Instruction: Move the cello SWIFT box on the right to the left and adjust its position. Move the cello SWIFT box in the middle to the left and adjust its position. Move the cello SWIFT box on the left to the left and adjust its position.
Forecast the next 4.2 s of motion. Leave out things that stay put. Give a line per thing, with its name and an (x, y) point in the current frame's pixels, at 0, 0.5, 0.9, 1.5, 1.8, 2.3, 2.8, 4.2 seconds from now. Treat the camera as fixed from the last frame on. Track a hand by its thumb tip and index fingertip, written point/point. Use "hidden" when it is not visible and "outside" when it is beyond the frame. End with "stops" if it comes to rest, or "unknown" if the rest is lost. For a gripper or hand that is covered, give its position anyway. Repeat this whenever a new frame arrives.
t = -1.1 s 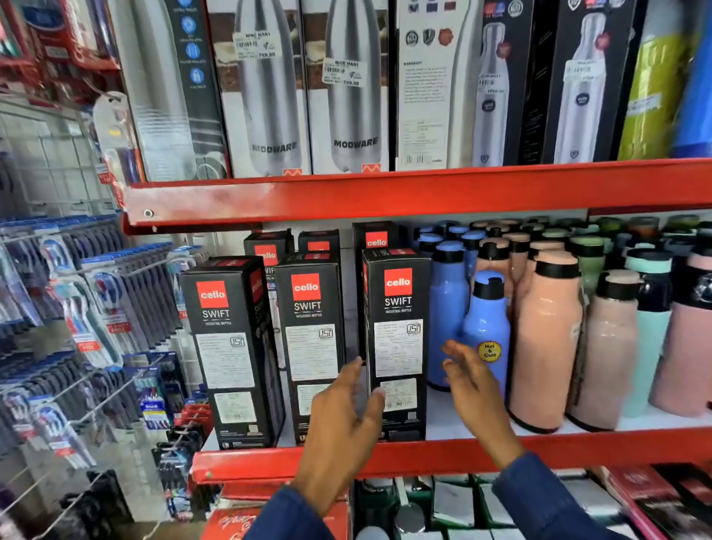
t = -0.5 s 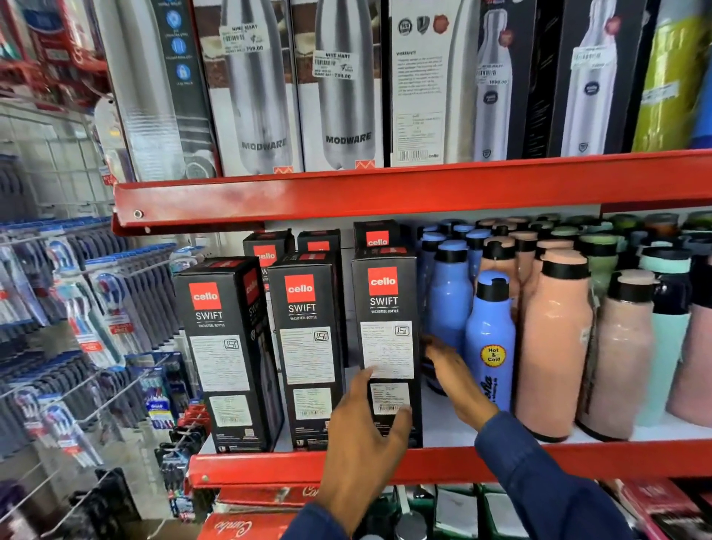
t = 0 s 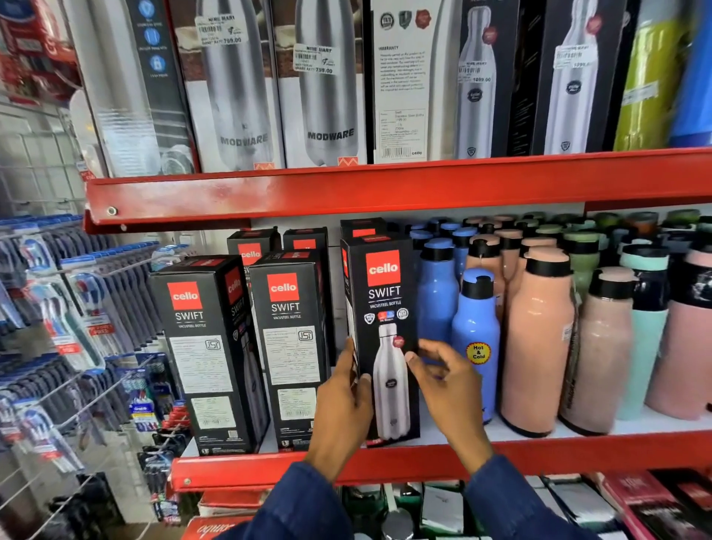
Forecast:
black cello SWIFT box: (291, 350) (291, 350) (291, 350) (285, 342) (286, 342) (303, 338) (304, 350) (308, 349)
black cello SWIFT box: (210, 354) (210, 354) (210, 354) (210, 354) (210, 354) (210, 354) (210, 354) (223, 345)
left hand: (367, 376)/(356, 334) (361, 389)/(351, 350) (291, 404)/(265, 370) (309, 393)/(267, 348) (304, 389)/(257, 341) (281, 386)/(266, 337) (276, 387)/(275, 351) (200, 386)/(211, 343)
right hand: (410, 357)/(413, 344) (411, 374)/(420, 358) (327, 408)/(329, 373) (328, 379)/(314, 353) (331, 375)/(318, 350) (320, 383)/(333, 356) (323, 399)/(334, 367) (241, 387)/(248, 363)

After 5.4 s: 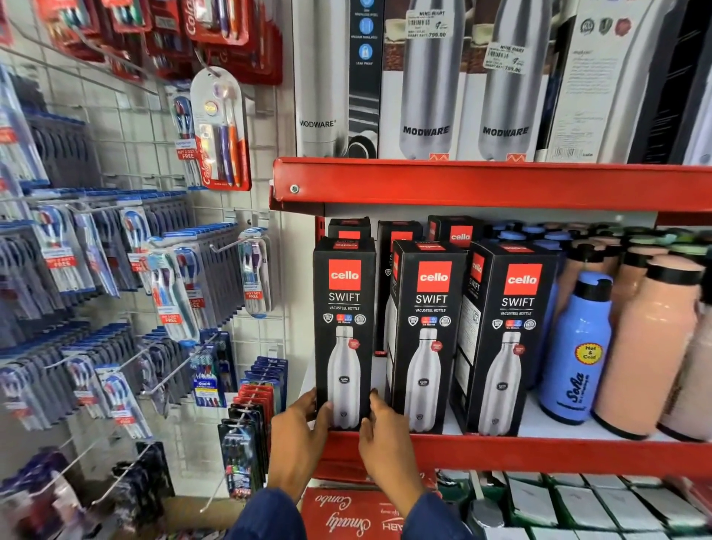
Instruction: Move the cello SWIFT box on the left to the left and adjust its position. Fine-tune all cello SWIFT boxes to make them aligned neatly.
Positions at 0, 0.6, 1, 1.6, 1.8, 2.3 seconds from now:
left hand: (330, 404)/(328, 395) (326, 412)/(321, 405) (361, 416)/(365, 399) (422, 423)/(393, 384) (420, 424)/(388, 387) (411, 424)/(398, 391)
right hand: (367, 415)/(371, 384) (374, 428)/(369, 397) (438, 424)/(436, 403) (439, 426)/(449, 397) (443, 432)/(447, 402) (473, 440)/(465, 421)

